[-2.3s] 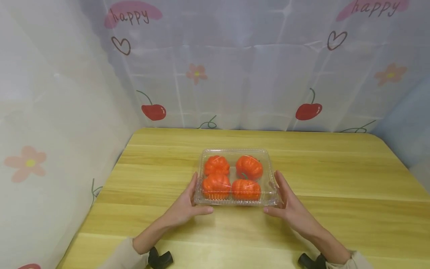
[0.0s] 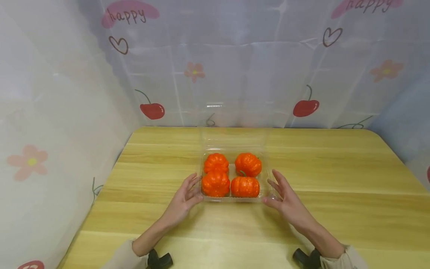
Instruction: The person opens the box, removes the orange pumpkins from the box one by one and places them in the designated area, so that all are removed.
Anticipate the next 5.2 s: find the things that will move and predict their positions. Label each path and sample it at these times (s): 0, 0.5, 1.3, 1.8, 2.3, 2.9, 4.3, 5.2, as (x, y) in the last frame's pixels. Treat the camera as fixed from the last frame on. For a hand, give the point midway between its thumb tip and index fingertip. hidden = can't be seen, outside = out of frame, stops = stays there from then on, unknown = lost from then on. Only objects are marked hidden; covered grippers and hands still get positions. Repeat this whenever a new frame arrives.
orange pumpkin with short stem: (245, 187) (245, 187) (245, 187) (245, 187) (245, 186) (245, 186) (250, 181) (270, 180)
right hand: (270, 183) (269, 184) (255, 175) (247, 178) (244, 181) (245, 182) (255, 182) (278, 180)

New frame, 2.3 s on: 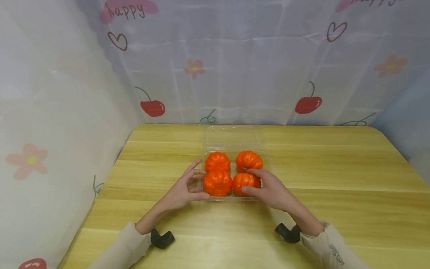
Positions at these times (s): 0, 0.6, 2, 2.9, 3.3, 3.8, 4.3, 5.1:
orange pumpkin with short stem: (247, 185) (246, 185) (252, 180) (272, 179) (282, 177) (294, 171) (300, 166) (298, 165)
right hand: (246, 179) (246, 181) (256, 180) (280, 178) (286, 175) (298, 170) (304, 162) (301, 164)

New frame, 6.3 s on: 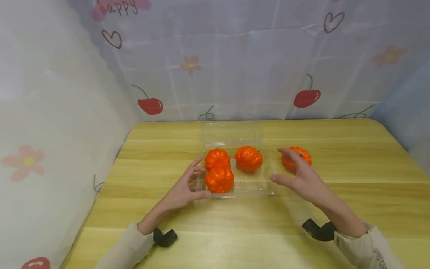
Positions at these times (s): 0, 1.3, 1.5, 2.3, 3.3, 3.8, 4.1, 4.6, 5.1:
orange pumpkin with long stem: (249, 158) (246, 166) (244, 168) (244, 171) (248, 166) (251, 163) (254, 164) (264, 166) (277, 168)
right hand: (276, 161) (252, 163) (251, 163) (247, 165) (251, 161) (253, 160) (256, 161) (265, 164) (278, 168)

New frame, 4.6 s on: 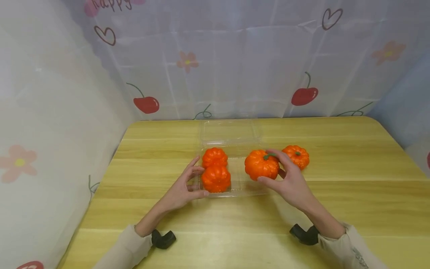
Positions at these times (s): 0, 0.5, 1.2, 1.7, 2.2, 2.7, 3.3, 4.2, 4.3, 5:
orange pumpkin with long stem: (261, 165) (275, 168) (299, 164) (318, 166) (328, 165) stops
right hand: (262, 164) (276, 167) (299, 163) (318, 164) (331, 162) (332, 160) (329, 160) (333, 161) (333, 163) (281, 170)

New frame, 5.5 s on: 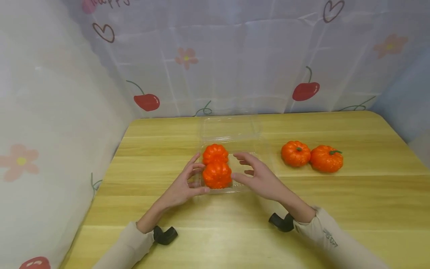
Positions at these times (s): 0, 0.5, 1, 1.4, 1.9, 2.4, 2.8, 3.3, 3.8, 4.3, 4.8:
orange pumpkin with long stem: (217, 175) (217, 175) (220, 176) (222, 176) (224, 175) (226, 169) (225, 169) (227, 165) (238, 170) (248, 173) (261, 176)
right hand: (233, 165) (217, 165) (220, 168) (222, 168) (226, 164) (229, 161) (228, 163) (229, 162) (240, 169) (247, 170) (261, 174)

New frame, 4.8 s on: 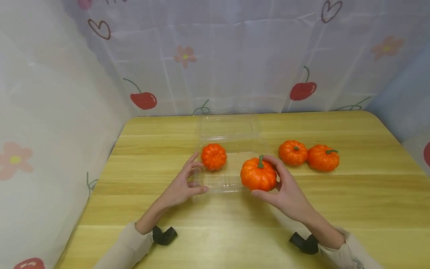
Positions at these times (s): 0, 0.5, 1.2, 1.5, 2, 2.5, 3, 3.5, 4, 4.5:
orange pumpkin with long stem: (259, 175) (277, 176) (299, 176) stops
right hand: (259, 173) (276, 174) (299, 174) (301, 174) (302, 176) (301, 177) (301, 177) (303, 175) (297, 172) (245, 155)

